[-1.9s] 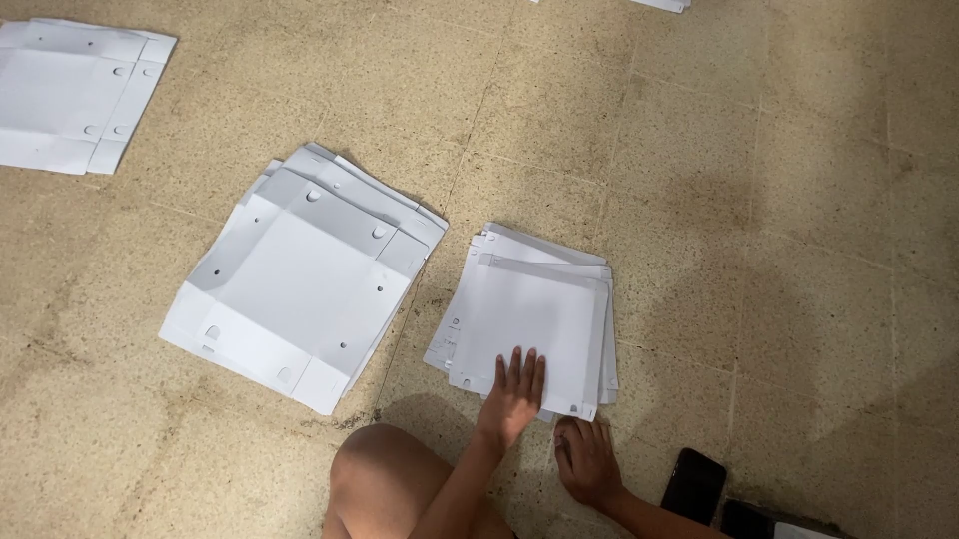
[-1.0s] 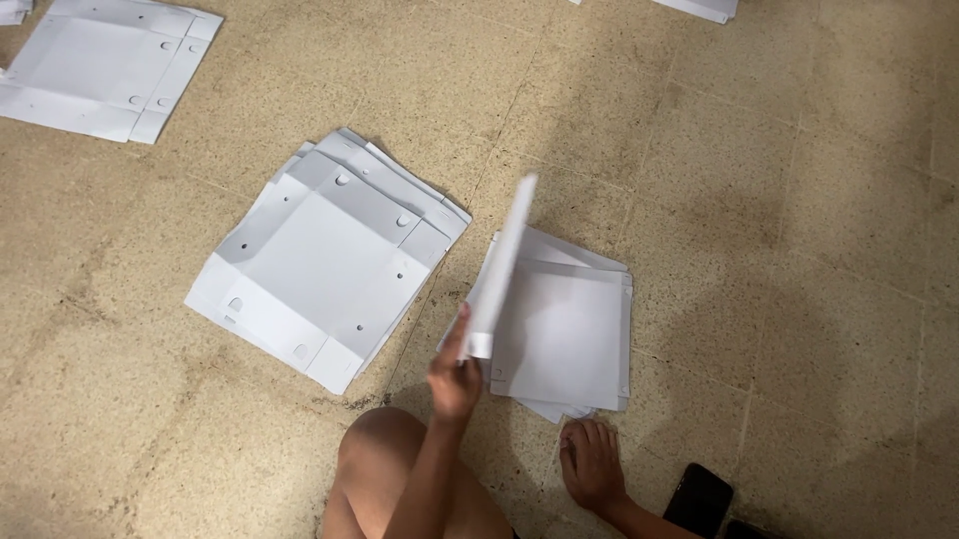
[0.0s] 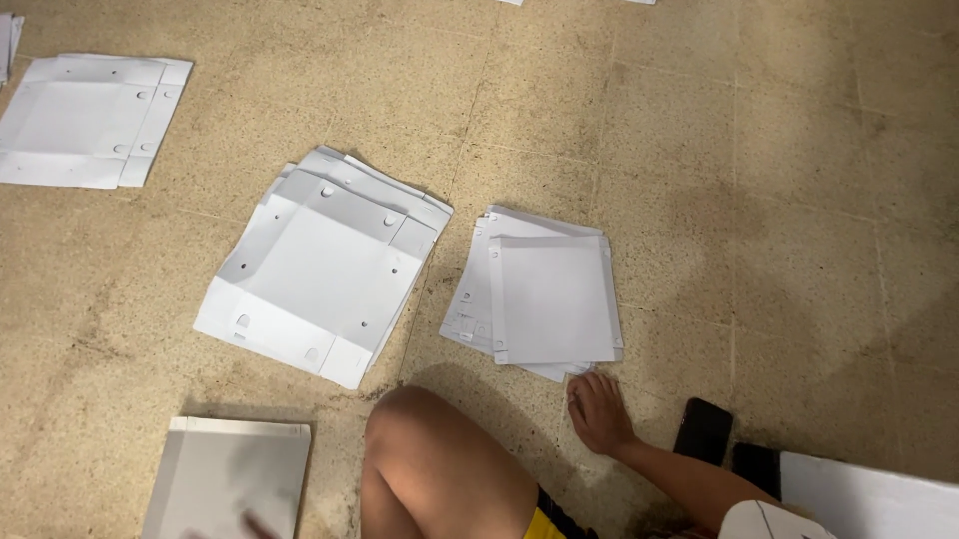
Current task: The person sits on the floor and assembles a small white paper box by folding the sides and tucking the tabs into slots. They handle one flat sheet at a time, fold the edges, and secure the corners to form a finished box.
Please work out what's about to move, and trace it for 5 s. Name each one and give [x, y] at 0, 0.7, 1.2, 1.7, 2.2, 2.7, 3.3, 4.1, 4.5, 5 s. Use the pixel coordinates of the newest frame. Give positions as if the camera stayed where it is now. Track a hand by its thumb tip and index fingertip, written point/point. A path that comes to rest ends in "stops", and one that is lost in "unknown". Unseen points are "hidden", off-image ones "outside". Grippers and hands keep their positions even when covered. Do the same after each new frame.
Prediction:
white and grey paper box lid sheet: [229, 482] [224, 520] [224, 534] [238, 509] [235, 529] [232, 526] [243, 525] [233, 531] [230, 534] [222, 535]
left hand: [287, 493]/[232, 503] [312, 526]/[286, 495] outside/[291, 499] [321, 518]/[292, 490] outside outside outside outside outside outside
right hand: [574, 398]/[570, 398] [534, 352]/[559, 315] [480, 343]/[502, 301] [362, 422]/[346, 416] [345, 460]/[292, 468] [304, 489]/[300, 478] [317, 471]/[316, 471] [311, 520]/[297, 499] [312, 516]/[299, 513] outside/[297, 517]

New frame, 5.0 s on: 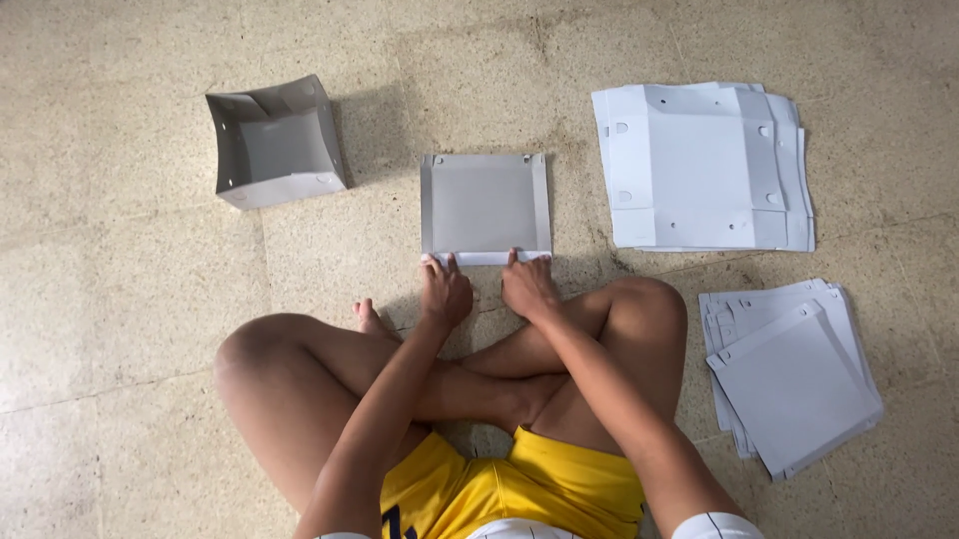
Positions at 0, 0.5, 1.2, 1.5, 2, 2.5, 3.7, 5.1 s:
white and grey paper box lid sheet: [485, 208] [487, 198] [458, 193] [458, 194] [456, 196] [454, 198] [456, 199] [446, 204]
left hand: [464, 287]/[453, 276] [455, 277]/[432, 240] [493, 265]/[498, 246] [486, 269]/[496, 250] [481, 271]/[494, 252] [481, 272]/[496, 253] [479, 276]/[494, 255] [487, 283]/[470, 252]
right hand: [507, 279]/[514, 257] [510, 262]/[519, 242] [535, 228]/[542, 212] [530, 239]/[529, 216] [527, 245]/[518, 222] [529, 251]/[523, 225] [532, 253]/[520, 225] [529, 249]/[528, 222]

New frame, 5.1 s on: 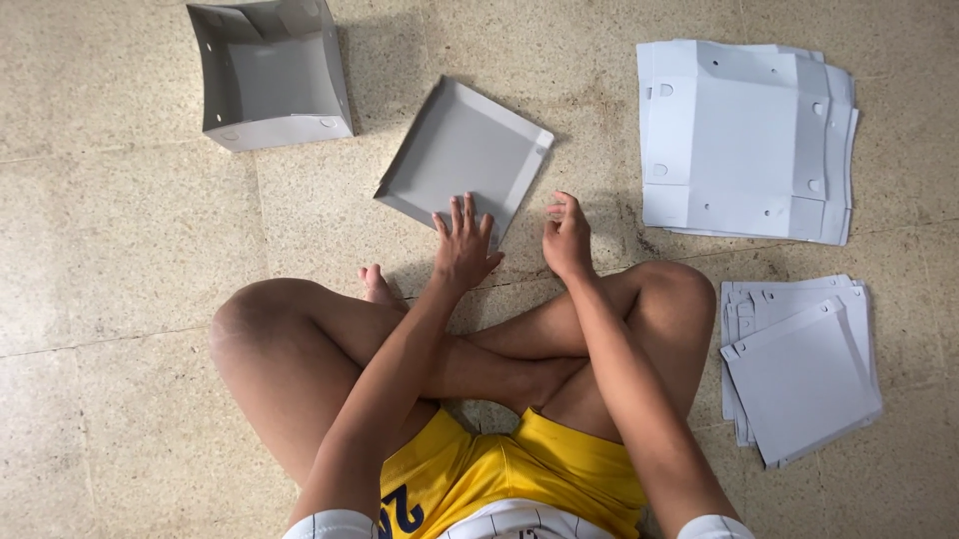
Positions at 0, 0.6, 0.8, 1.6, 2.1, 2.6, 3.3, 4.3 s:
white and grey paper box lid sheet: [465, 163] [487, 179] stops
left hand: [503, 256]/[487, 220] [447, 249]/[458, 236] [440, 248]/[449, 235] [422, 234]/[430, 227] [435, 256]/[435, 244] [439, 255]/[435, 249] [432, 247]/[429, 248] [436, 244]/[440, 249]
right hand: [553, 223]/[555, 193] [559, 230]/[551, 201] [564, 227]/[556, 219] [552, 231]/[549, 222] [552, 246]/[542, 217] [537, 249]/[540, 242] [541, 240]/[543, 241] [533, 240]/[516, 225]

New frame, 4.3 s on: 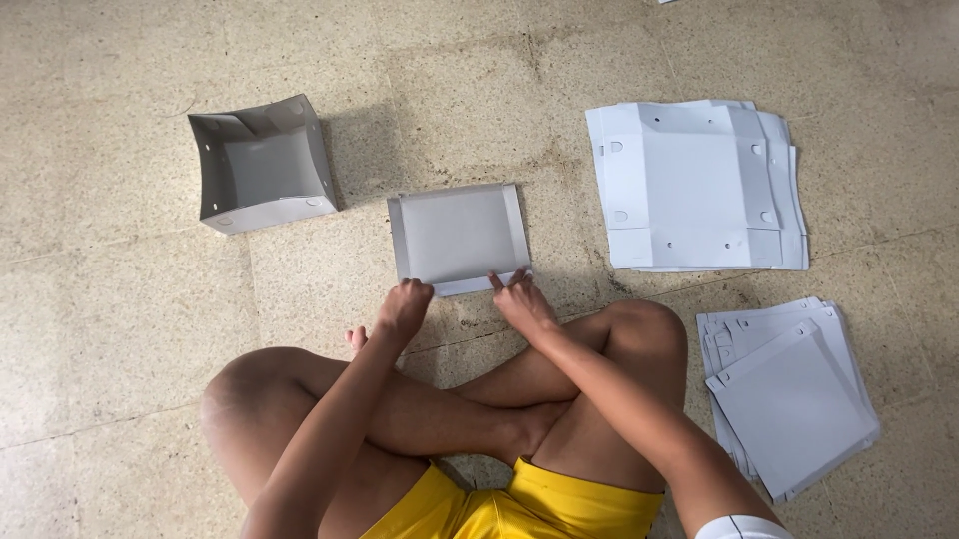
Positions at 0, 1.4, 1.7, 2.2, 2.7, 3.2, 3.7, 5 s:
white and grey paper box lid sheet: [460, 240] [447, 228] stops
left hand: [418, 301]/[422, 305] [473, 294]/[486, 267] [471, 290]/[485, 265] [465, 285]/[484, 258] [469, 286]/[484, 261] [467, 285]/[483, 259] stops
right hand: [507, 288]/[490, 276] [495, 246]/[506, 218] [495, 247]/[509, 218] [494, 245]/[510, 214] [490, 247]/[508, 215] [510, 232]/[521, 204] [482, 274]/[484, 273] [506, 230]/[513, 223]

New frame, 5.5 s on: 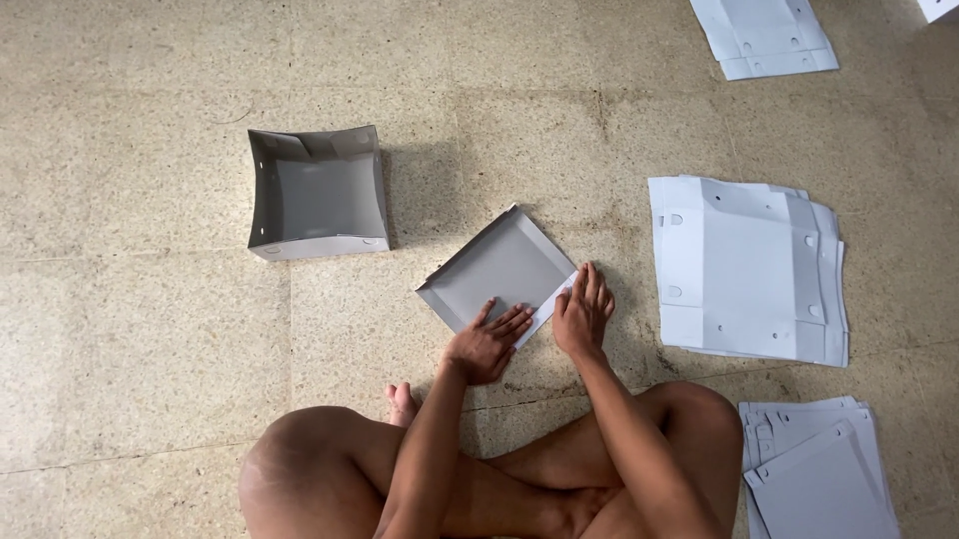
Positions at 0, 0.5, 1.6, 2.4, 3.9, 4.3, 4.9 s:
white and grey paper box lid sheet: [501, 284] [501, 283] [523, 309] [517, 300] [516, 297] [514, 293] [521, 290]
left hand: [516, 350]/[533, 320] [521, 352]/[541, 322] [470, 380]/[486, 344] [473, 387]/[483, 346] [494, 374]/[491, 330] [507, 366]/[488, 322] [500, 359]/[488, 316]
right hand: [566, 291]/[583, 269] [568, 291]/[584, 264] [577, 375]/[576, 352] [562, 361]/[566, 355] [548, 379]/[532, 338] [547, 367]/[531, 328] [558, 372]/[543, 326]

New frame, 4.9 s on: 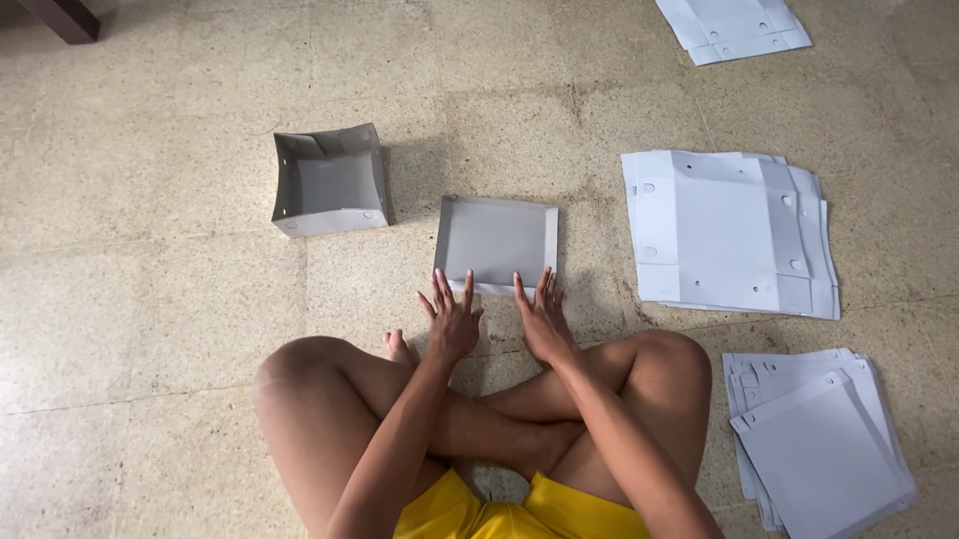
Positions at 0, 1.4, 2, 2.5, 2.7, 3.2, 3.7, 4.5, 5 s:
white and grey paper box lid sheet: [496, 247] [500, 240] [506, 242] [511, 237] [509, 236] [494, 271] stops
left hand: [483, 311]/[470, 271] [490, 305]/[472, 271] [490, 324]/[481, 284] [499, 314]/[490, 279] [497, 314]/[490, 279] [506, 329]/[507, 296] [525, 329]/[499, 300] [468, 335]/[477, 304] [441, 333]/[445, 318]
right hand: [534, 319]/[516, 275] [535, 318]/[512, 278] [540, 330]/[520, 284] [539, 319]/[521, 279] [536, 317]/[520, 278] [526, 318]/[508, 287] [545, 307]/[541, 283] [551, 324]/[546, 294] [557, 303]/[555, 294]

